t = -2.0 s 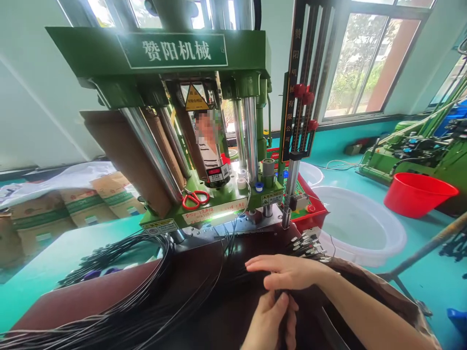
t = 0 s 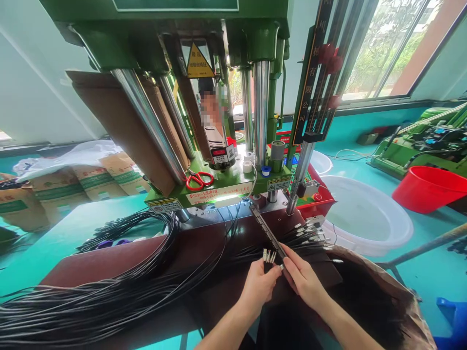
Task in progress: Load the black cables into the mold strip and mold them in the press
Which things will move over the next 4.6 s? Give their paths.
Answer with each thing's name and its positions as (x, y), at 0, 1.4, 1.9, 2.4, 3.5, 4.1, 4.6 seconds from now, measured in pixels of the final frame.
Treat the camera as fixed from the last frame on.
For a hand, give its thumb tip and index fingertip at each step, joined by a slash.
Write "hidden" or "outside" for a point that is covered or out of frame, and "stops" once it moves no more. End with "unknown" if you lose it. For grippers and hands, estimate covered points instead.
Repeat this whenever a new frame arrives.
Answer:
bunch of black cables: (268, 268) (263, 266) (260, 262) (258, 264) (265, 275) (262, 262) (265, 265)
left hand: (285, 259)/(277, 270) (275, 255)/(273, 268) (271, 249)/(267, 260) (267, 253)/(266, 262) unknown

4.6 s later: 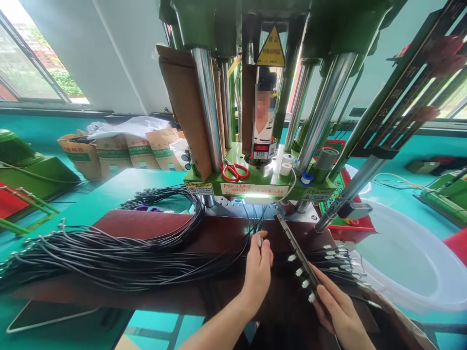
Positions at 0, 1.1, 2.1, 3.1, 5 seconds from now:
metal mold strip: (298, 255) (291, 258) (288, 261) (297, 249) (267, 235)
bunch of black cables: (289, 280) (280, 273) (279, 278) (289, 270) (265, 244)
left hand: (270, 240)/(271, 239) (282, 246)/(277, 258) (276, 250)/(266, 270) (245, 255)/(244, 261) (237, 224)/(239, 223)
right hand: (318, 282)/(308, 265) (314, 284)/(302, 266) (313, 286)/(298, 269) (320, 257)/(311, 251) unknown

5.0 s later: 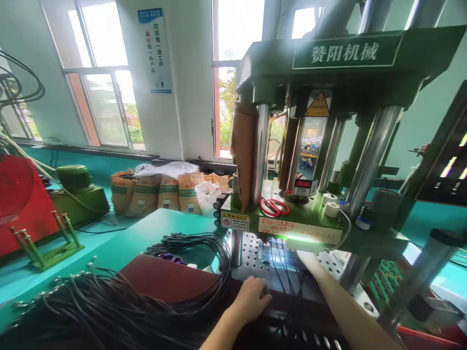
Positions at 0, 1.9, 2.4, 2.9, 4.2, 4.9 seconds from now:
metal mold strip: (281, 247) hidden hidden (293, 254) (297, 286) (297, 286)
bunch of black cables: (285, 272) (285, 272) (285, 272) (305, 310) (167, 221) (203, 247)
left hand: (268, 298)/(269, 298) (266, 297)/(267, 300) (269, 281)/(267, 274) (309, 300)/(316, 308) (162, 202)/(168, 212) (215, 248)/(214, 245)

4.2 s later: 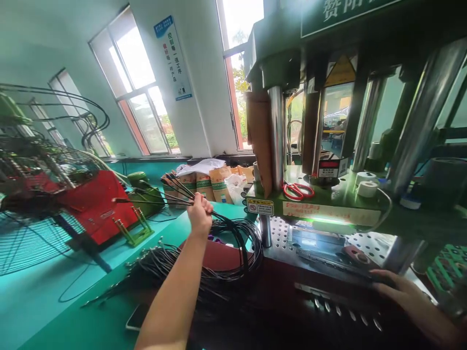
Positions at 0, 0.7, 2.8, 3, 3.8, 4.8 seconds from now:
bunch of black cables: (336, 321) (336, 321) (332, 275) (335, 279) (329, 268) (327, 264)
bunch of black cables: (204, 208) (236, 230) hidden hidden hidden hidden
left hand: (199, 193)/(204, 200) (246, 230)/(246, 228) (336, 256)/(341, 257) (339, 256)/(343, 256) (320, 245)/(312, 243) (315, 235)/(308, 231)

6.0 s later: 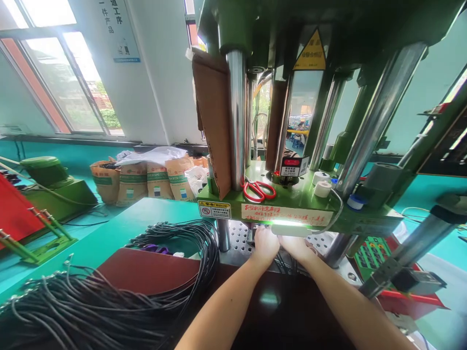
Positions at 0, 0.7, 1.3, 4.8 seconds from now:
bunch of black cables: (285, 262) (280, 256) (278, 255) (289, 290)
right hand: (271, 226)/(272, 223) (282, 235)/(279, 234) (281, 233)/(278, 230) outside

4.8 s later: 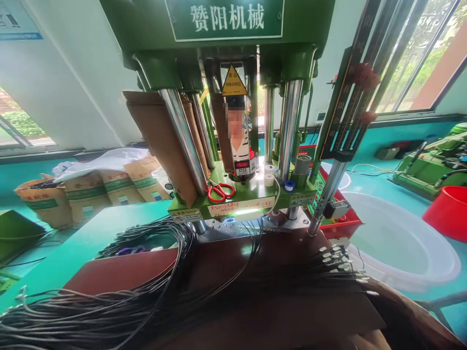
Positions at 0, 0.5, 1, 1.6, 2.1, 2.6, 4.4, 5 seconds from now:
bunch of black cables: hidden hidden hidden (293, 265) (313, 268) (338, 286) hidden (307, 340)
right hand: (345, 322)/(340, 297) (349, 324)/(341, 314) (359, 330)/(346, 313) outside (343, 242)/(328, 235) (347, 256)/(334, 254) (318, 276)/(287, 254) (283, 287)/(267, 265)

